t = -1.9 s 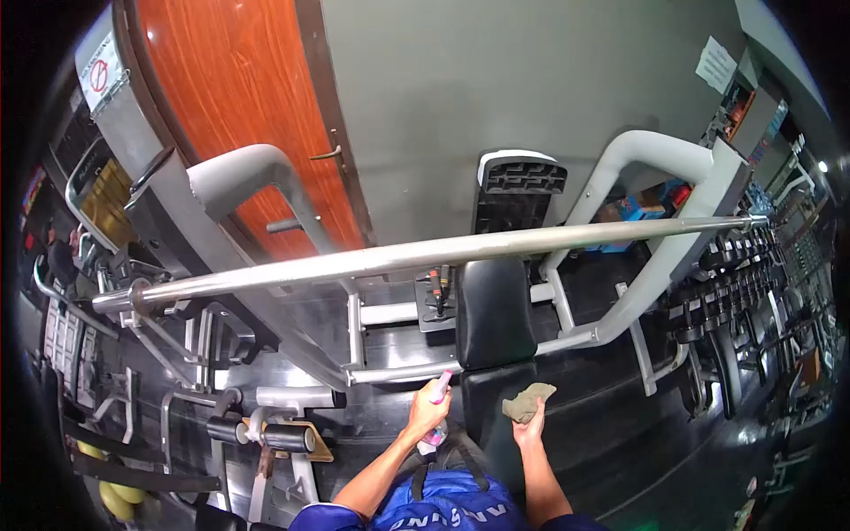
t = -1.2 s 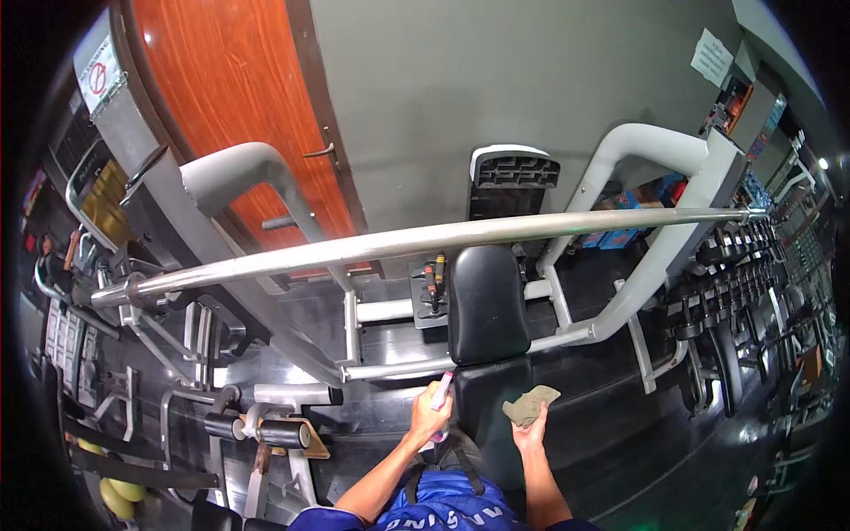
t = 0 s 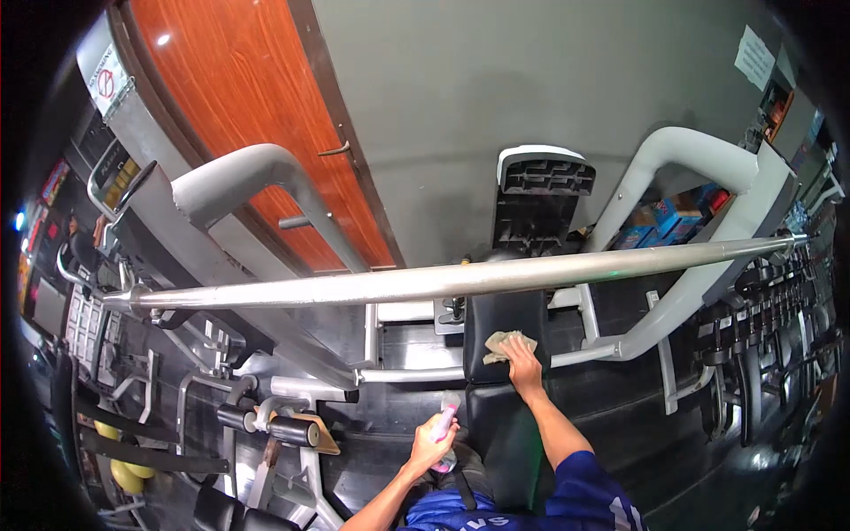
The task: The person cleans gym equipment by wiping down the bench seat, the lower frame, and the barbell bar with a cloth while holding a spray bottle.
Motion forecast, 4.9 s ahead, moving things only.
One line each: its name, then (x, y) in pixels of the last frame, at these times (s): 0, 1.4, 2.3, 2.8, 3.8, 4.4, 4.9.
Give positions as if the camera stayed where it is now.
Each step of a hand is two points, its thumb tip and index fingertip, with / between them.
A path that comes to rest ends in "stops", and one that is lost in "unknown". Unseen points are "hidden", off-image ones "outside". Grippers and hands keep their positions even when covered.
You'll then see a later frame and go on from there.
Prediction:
pink spray bottle: (444, 437) (452, 443) (436, 436) (432, 432) (411, 441) (407, 439) (401, 442)
beige cleaning cloth: (506, 345) (498, 299) (473, 307) (468, 367) (454, 375) (464, 317) (465, 383)
left hand: (454, 427)/(454, 422) (464, 433)/(464, 427) (447, 428)/(445, 423) (443, 426)/(443, 420) (421, 432)/(421, 426) (417, 429)/(417, 422) (412, 432)/(410, 426)
right hand: (513, 358)/(502, 342) (509, 311)/(506, 292) (486, 313)/(482, 300) (482, 371)/(472, 364) (464, 374)/(456, 369) (450, 337)/(454, 332) (463, 397)/(465, 394)

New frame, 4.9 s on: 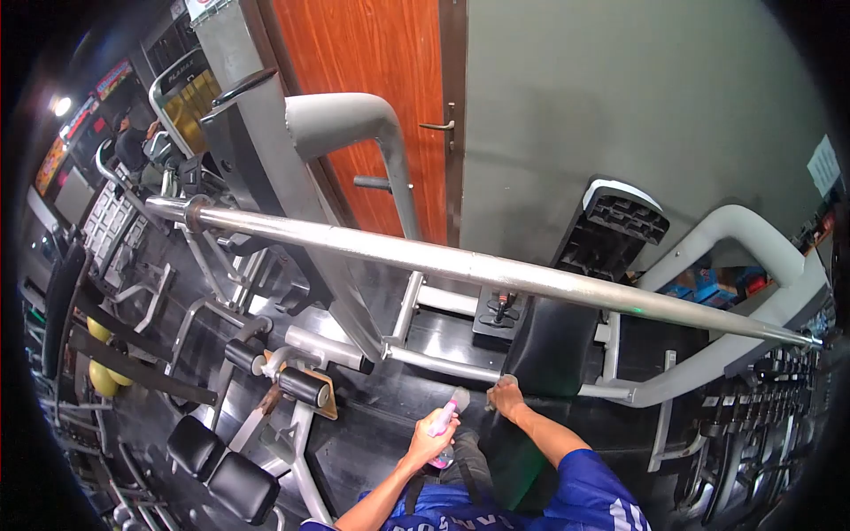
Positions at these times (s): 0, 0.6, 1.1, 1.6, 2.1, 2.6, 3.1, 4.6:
pink spray bottle: (442, 430) (447, 448) (466, 450) (473, 441) (494, 438) (498, 431) (500, 433) (517, 422)
beige cleaning cloth: (501, 386) (565, 416) (550, 340) (577, 401) (576, 353) (566, 377) (571, 335) (576, 380)
left hand: (457, 422)/(456, 416) (464, 442)/(465, 434) (482, 446)/(482, 439) (489, 435)/(488, 430) (509, 435)/(509, 430) (514, 428)/(515, 422) (515, 430)/(515, 423) (532, 420)/(532, 415)
right hand: (496, 400)/(497, 397) (567, 424)/(572, 417) (555, 358)/(555, 342) (586, 411)/(580, 397) (580, 365)/(577, 351) (576, 390)/(575, 376) (583, 338)/(579, 326) (584, 389)/(584, 379)

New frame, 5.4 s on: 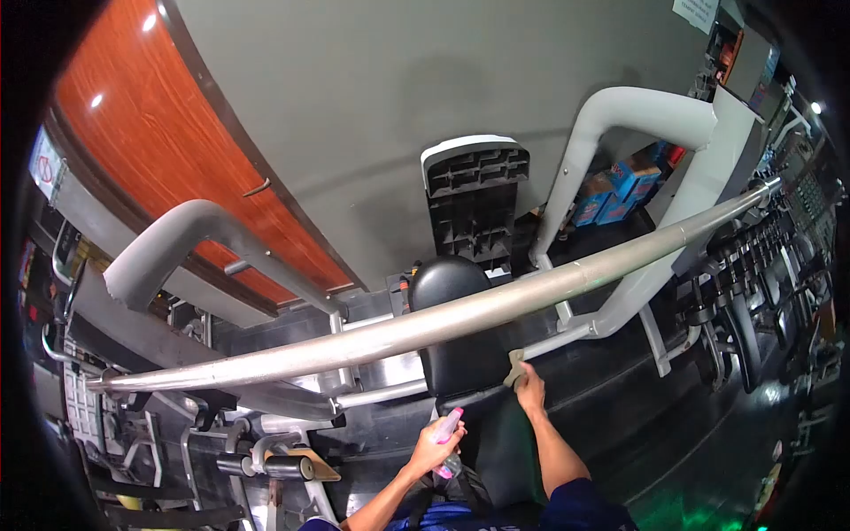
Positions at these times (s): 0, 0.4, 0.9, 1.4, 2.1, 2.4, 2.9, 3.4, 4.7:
pink spray bottle: (448, 439) (446, 439) (438, 442) (431, 457) (395, 480) (378, 487) (373, 484) (361, 484) (361, 447)
beige cleaning cloth: (514, 368) (486, 266) (519, 354) (493, 384) (414, 351) (423, 376) (437, 411) (421, 356) (434, 359)
left hand: (462, 430)/(463, 424) (460, 428)/(460, 422) (453, 430)/(453, 422) (444, 447)/(443, 437) (404, 470)/(401, 461) (385, 477)/(382, 468) (381, 474)/(378, 467) (367, 473)/(365, 466) (370, 436)/(369, 428)
right hand: (526, 373)/(523, 361) (494, 278)/(495, 263) (521, 355)/(518, 347) (489, 390)/(498, 381) (417, 367)/(420, 349) (425, 387)/(415, 381) (450, 418)/(436, 410) (413, 377)/(414, 368) (449, 369)/(433, 357)

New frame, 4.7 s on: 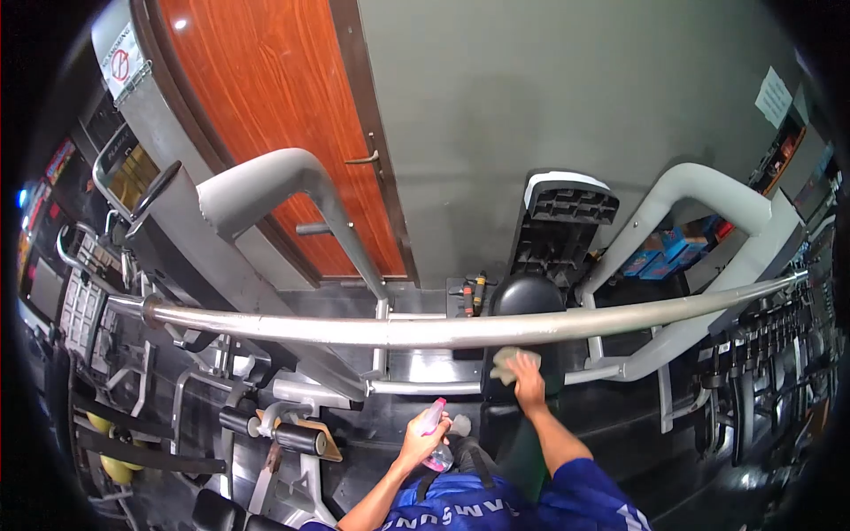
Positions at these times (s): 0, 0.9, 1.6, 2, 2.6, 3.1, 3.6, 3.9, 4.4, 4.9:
pink spray bottle: (436, 431) (464, 430) (422, 473) (430, 499) (481, 500) (510, 482) (475, 501) (465, 513) (464, 522) (440, 526)
beige cleaning cloth: (510, 362) (529, 359) (513, 479) (523, 519) (539, 513) (574, 464) (539, 409) (511, 419) (487, 424) (501, 427)
left hand: (449, 422)/(448, 415) (482, 419)/(482, 408) (440, 467)/(437, 461) (447, 491)/(445, 485) (492, 495)/(493, 487) (519, 478)/(517, 473) (485, 495)/(483, 491) (473, 507)/(473, 501) (473, 522)/(475, 516) (450, 528)/(451, 520)
right hand: (521, 374)/(511, 360) (537, 371)/(528, 356) (521, 481)/(522, 473) (530, 524)/(532, 513) (548, 515)/(548, 504) (579, 465)/(581, 457) (539, 419)/(538, 407) (518, 427)/(510, 418) (497, 434)/(485, 427) (499, 440)/(494, 430)

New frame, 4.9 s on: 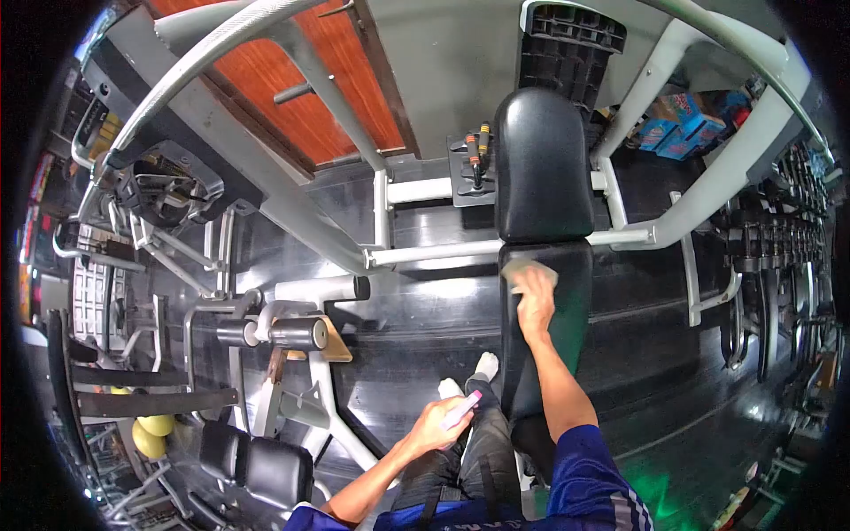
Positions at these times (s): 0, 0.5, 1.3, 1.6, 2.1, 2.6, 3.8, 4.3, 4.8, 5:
pink spray bottle: (458, 414) (472, 430) (472, 429) (470, 425) (454, 423) (438, 428) (507, 413) (514, 405) (500, 404) (494, 415)
beige cleaning cloth: (526, 273) (571, 282) (528, 292) (519, 311) (526, 241) (497, 258) (627, 230) (594, 290) (577, 283) (521, 310)
left hand: (471, 416)/(472, 405) (484, 432)/(485, 422) (483, 433)/(483, 423) (483, 426)/(483, 416) (467, 420)/(468, 412) (452, 426)/(452, 418) (520, 413)/(520, 404) (529, 405)/(528, 396) (513, 404)/(513, 396) (507, 413)/(507, 405)
right hand: (526, 291)/(519, 278) (570, 294)/(574, 278) (529, 308)/(523, 293) (527, 322)/(515, 317) (538, 260)/(538, 243) (488, 284)/(490, 274) (627, 234)/(630, 229) (592, 295)/(591, 288) (570, 300)/(578, 283) (523, 327)/(522, 308)

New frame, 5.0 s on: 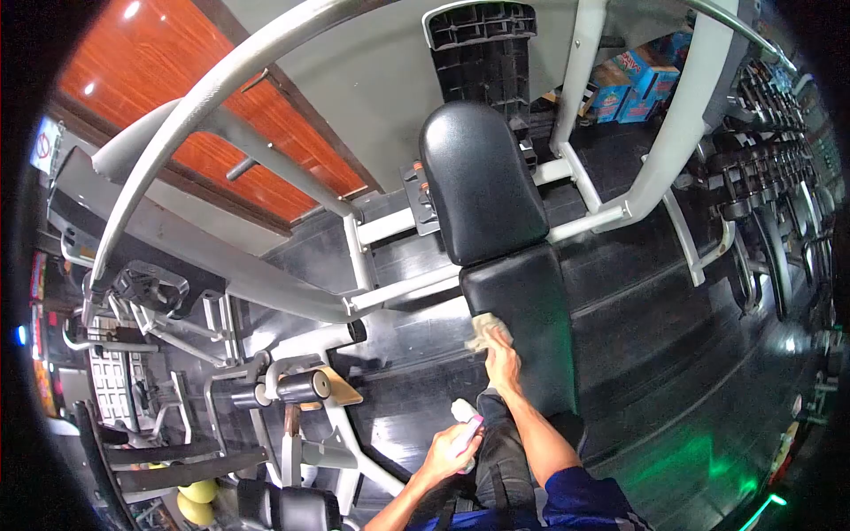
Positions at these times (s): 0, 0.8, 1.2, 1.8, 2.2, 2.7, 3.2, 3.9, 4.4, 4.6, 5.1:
pink spray bottle: (466, 441) (449, 458) (447, 463) (449, 450) (462, 435) (469, 451) (499, 445) (502, 479) (492, 478) stops
beige cleaning cloth: (486, 331) (462, 341) (545, 285) (487, 382) (564, 409) (564, 415) (586, 412) (529, 305) (546, 331) (512, 340) (558, 331)
left hand: (479, 438)/(478, 429) (462, 455)/(462, 447) (460, 459)/(459, 451) (460, 445)/(460, 440) (472, 426)/(472, 421) (479, 444)/(478, 440) (507, 441)/(505, 436) (511, 474)/(511, 468) (501, 473)/(499, 467) stops
right hand: (492, 346)/(486, 328) (479, 350)/(475, 335) (539, 300)/(548, 285) (498, 381)/(487, 373) (575, 409)/(568, 398) (574, 418)/(566, 404) (598, 412)/(589, 399) (533, 321)/(531, 299) (560, 342)/(547, 324) (518, 354)/(507, 339) (575, 338)/(557, 327)

